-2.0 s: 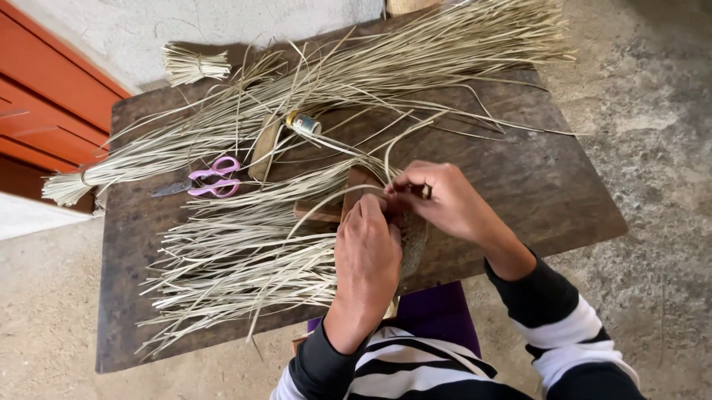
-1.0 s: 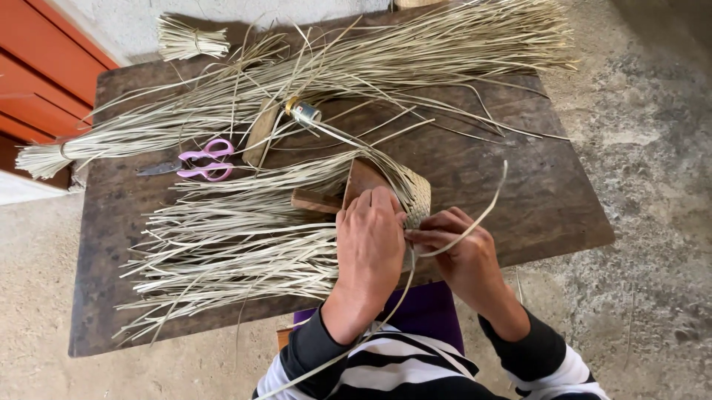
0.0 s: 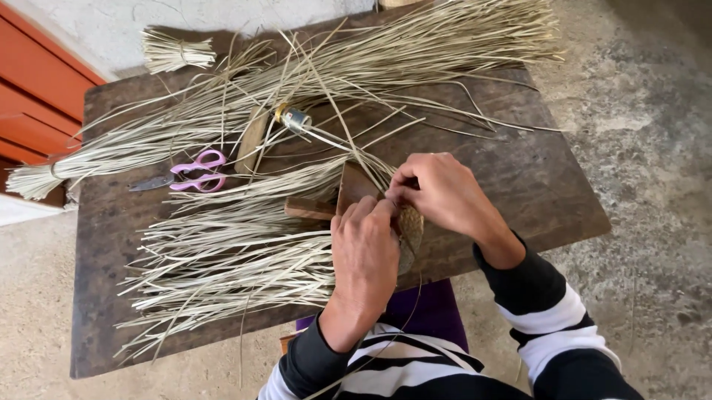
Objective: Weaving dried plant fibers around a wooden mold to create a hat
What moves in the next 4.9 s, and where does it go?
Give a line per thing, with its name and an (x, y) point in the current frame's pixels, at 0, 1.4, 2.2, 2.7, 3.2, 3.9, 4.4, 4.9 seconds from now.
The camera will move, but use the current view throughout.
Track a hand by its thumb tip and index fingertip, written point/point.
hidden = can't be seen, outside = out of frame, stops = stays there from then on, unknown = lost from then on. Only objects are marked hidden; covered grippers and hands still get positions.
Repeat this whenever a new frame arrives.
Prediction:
left hand: (385, 226)/(391, 216) (388, 220)/(391, 225) (387, 219)/(389, 221) (396, 224)/(404, 225) (400, 220)/(406, 218) (392, 226)/(408, 224) (391, 232)/(398, 235) (387, 231)/(391, 240)
right hand: (389, 192)/(397, 199) (400, 197)/(400, 196) (407, 216)/(412, 214) (409, 240)/(410, 237) (422, 286)/(430, 283) (422, 300)/(440, 231) (415, 357)/(416, 350) (561, 399)/(559, 381)

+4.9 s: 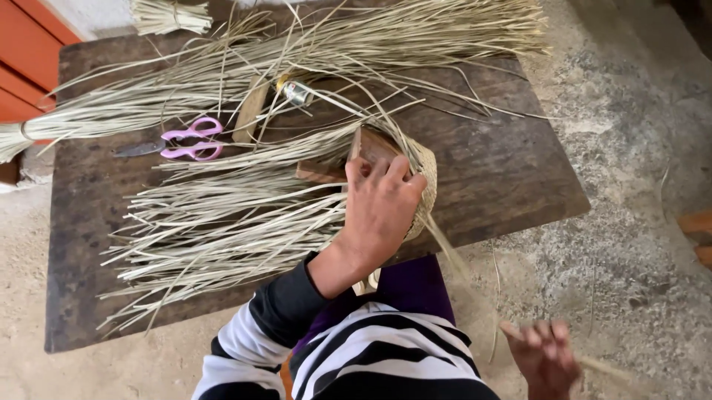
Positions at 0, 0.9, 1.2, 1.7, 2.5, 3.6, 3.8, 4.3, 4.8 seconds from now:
partly woven straw hat on wooden mold: (392, 178) (399, 173) (400, 172) (401, 174) (396, 177) (400, 169) (399, 165) (390, 169) (388, 167)
left hand: (405, 189)/(410, 196) (439, 190)/(424, 186) (437, 189)/(424, 184) (419, 218)/(425, 169) (269, 233)/(265, 216) (416, 206)/(423, 166) (434, 222)/(414, 175) (434, 235)/(417, 176) (431, 227)/(412, 172)
right hand: (556, 350)/(553, 335) (430, 213)/(439, 207) (426, 212)/(436, 205) (419, 218)/(443, 202) (416, 218)/(441, 204) (418, 216)/(438, 202) (444, 188)/(438, 176) (428, 169)/(430, 179) (418, 163)/(434, 176)

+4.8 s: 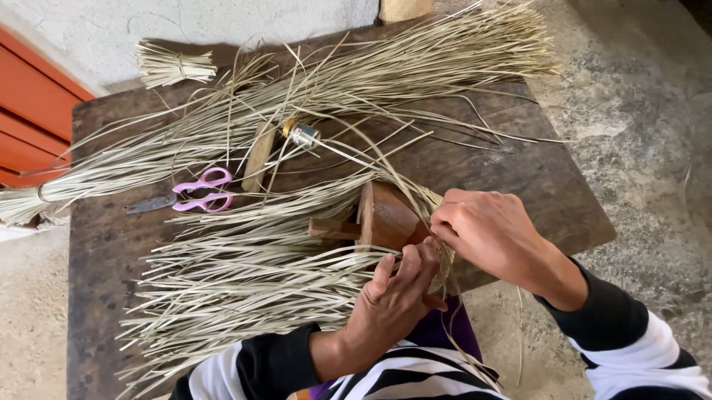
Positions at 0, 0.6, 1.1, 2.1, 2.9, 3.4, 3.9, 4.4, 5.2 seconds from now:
partly woven straw hat on wooden mold: (403, 231) (405, 233) (407, 235) (414, 240) (431, 255) (418, 241) (421, 243) (418, 241) (411, 242)
left hand: (452, 295)/(428, 241) (451, 298)/(424, 244) (453, 302)/(418, 254) (456, 309)/(426, 249) (404, 283)/(396, 244) (404, 268)/(399, 244) (416, 247)/(415, 257) (394, 250)/(402, 259) (364, 250)/(362, 252)
right hand: (434, 224)/(452, 238) (438, 222)/(446, 234) (443, 229)/(448, 242) (431, 244)/(430, 252) (471, 236)/(466, 229) (415, 223)/(414, 220) (439, 67)/(439, 71) (411, 120)/(413, 98) outside

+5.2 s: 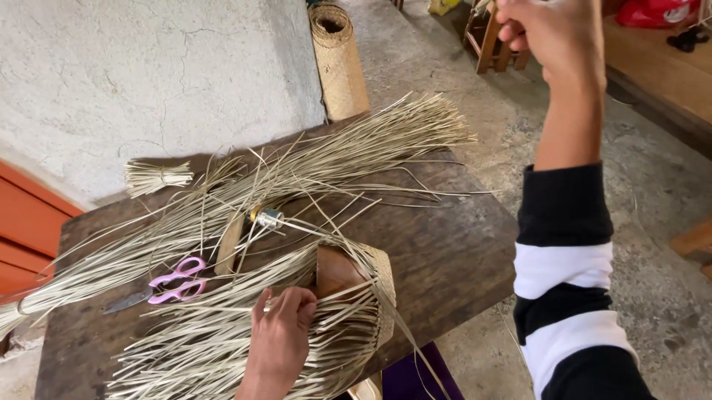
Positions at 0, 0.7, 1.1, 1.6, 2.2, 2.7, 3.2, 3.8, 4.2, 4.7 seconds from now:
left hand: (311, 304)/(311, 307) (308, 302)/(311, 300) (317, 328)/(316, 300) (301, 306)/(312, 300) (310, 311)/(318, 294) (300, 302)/(309, 293) (312, 307)/(314, 290) (300, 313)/(298, 299) (333, 285)/(344, 276) (373, 283)/(358, 285)
right hand: (504, 1)/outside (366, 294)/(357, 286) (361, 307)/(351, 291) (346, 295)/(342, 292) (339, 294)/(335, 296) (339, 288)/(334, 294) (333, 294)/(328, 290) (328, 303)/(332, 304) (348, 302)/(353, 294) (386, 288)/(387, 279)

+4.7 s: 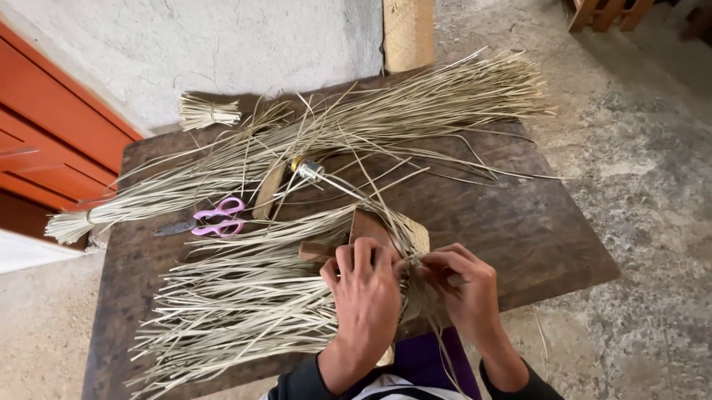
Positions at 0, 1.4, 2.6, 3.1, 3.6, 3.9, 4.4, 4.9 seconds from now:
left hand: (404, 263)/(388, 262) (396, 264)/(392, 265) (396, 262)/(394, 263) (394, 264)/(391, 263) (390, 264)/(387, 266) (391, 266)/(397, 261) (383, 267)/(390, 269) (385, 270)/(390, 271)
right hand: (418, 271)/(421, 262) (413, 266)/(413, 259) (412, 257)/(415, 232) (413, 248)/(417, 238) (416, 263)/(409, 233) (412, 264)/(411, 235) (415, 277)/(411, 250) (409, 268)/(401, 256)

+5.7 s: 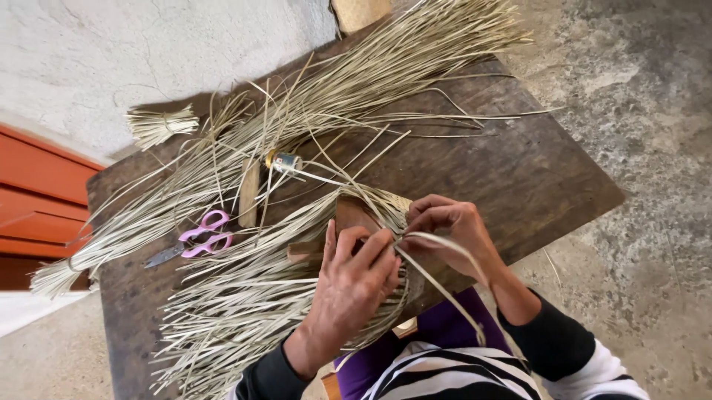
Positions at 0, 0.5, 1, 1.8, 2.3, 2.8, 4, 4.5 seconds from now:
left hand: (399, 258)/(389, 258) (390, 254)/(382, 256) (392, 253)/(382, 254) (385, 258)/(379, 258) (390, 257)/(384, 257) (394, 256)/(399, 247) (391, 258)/(394, 255) (393, 250)/(391, 252)
right hand: (400, 246)/(406, 237) (406, 259)/(401, 239) (397, 255)/(399, 238) (395, 223)/(387, 234) (393, 217)/(390, 210) (396, 228)/(397, 230) (399, 240)/(399, 238) (417, 257)/(415, 264)

